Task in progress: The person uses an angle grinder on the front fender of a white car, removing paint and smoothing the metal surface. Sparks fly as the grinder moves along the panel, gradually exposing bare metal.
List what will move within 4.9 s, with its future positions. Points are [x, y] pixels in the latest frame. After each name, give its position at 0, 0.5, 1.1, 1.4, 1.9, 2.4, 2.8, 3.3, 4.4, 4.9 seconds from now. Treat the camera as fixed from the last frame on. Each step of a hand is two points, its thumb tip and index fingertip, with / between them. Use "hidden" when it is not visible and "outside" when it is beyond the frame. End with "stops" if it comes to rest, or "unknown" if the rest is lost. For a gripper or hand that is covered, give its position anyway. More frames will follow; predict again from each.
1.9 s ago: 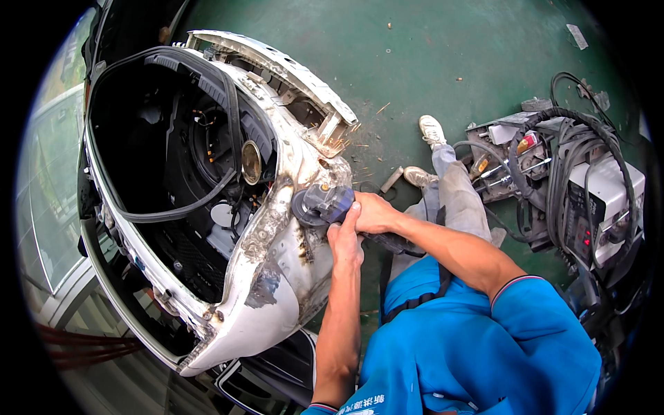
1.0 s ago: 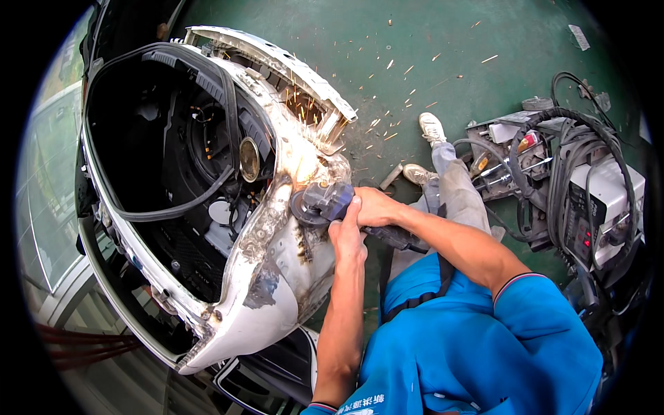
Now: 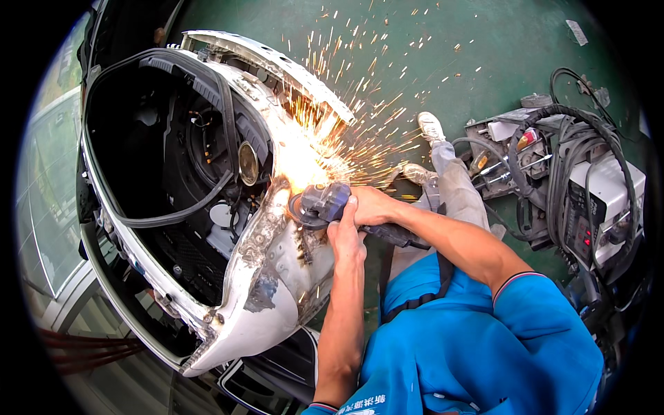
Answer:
blue and grey angle grinder: [334, 202] [334, 200] [336, 197] [334, 201] [334, 201] [333, 200] [332, 196] [332, 198] [324, 185] [325, 188]
left hand: [351, 198]/[353, 201] [350, 195]/[350, 196] [351, 195]/[353, 195] [349, 196]/[350, 198] [351, 198]/[350, 198] [348, 195]/[350, 197] [345, 190]/[350, 192] [348, 194]/[349, 195] [340, 181]/[341, 186] [341, 186]/[342, 190]
right hand: [345, 218]/[343, 206] [346, 216]/[345, 203] [353, 219]/[350, 205] [351, 222]/[345, 208] [345, 219]/[343, 205] [352, 221]/[351, 208] [354, 215]/[355, 204] [347, 217]/[347, 204] [332, 204]/[333, 193] [331, 206]/[332, 198]

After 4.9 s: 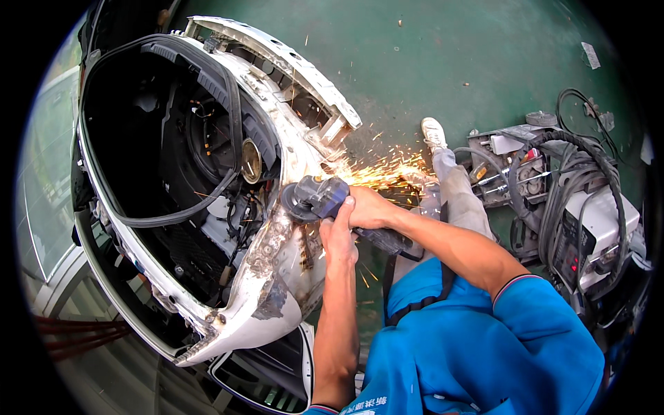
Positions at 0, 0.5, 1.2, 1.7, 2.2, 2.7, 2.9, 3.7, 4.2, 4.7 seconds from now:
blue and grey angle grinder: [332, 198] [334, 198] [342, 203] [339, 199] [338, 199] [346, 199] [339, 199] [339, 202] [346, 199] [338, 192]
left hand: [349, 199]/[347, 200] [351, 199]/[348, 197] [359, 203]/[358, 202] [354, 201]/[353, 199] [353, 200]/[352, 198] [360, 201]/[360, 197] [355, 199]/[354, 197] [354, 203]/[356, 197] [359, 199]/[362, 198] [353, 189]/[357, 191]
right hand: [337, 217]/[337, 207] [341, 217]/[338, 204] [354, 227]/[351, 208] [343, 219]/[340, 203] [345, 221]/[340, 201] [361, 223]/[358, 209] [349, 219]/[350, 203] [355, 219]/[358, 208] [359, 222]/[356, 210] [353, 217]/[346, 210]

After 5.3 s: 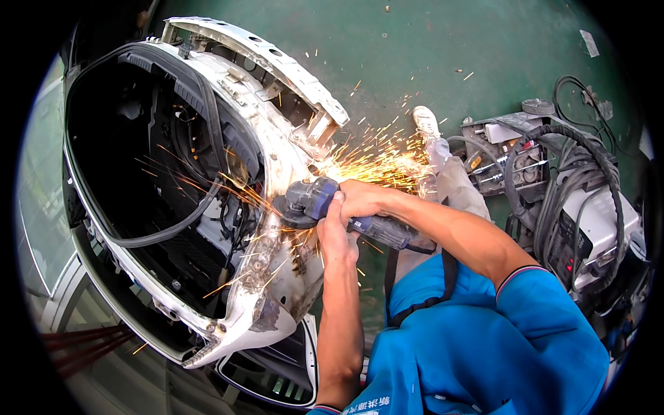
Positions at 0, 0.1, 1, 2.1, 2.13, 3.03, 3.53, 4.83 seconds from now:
blue and grey angle grinder: [323, 197] [322, 196] [333, 194] [331, 196] [328, 196] [350, 193] [328, 212] [331, 199]
left hand: [336, 193]/[343, 191] [335, 192]/[342, 190] [334, 194]/[348, 191] [328, 202]/[337, 187] [327, 201]/[337, 187] [351, 204]/[362, 189] [342, 216]/[348, 198] [344, 209]/[346, 194]
right hand: [342, 224]/[337, 215] [342, 222]/[337, 213] [342, 209]/[343, 214] [340, 220]/[341, 214] [339, 219]/[341, 213] [361, 221]/[362, 205] [353, 227]/[350, 207] [347, 219]/[351, 198]

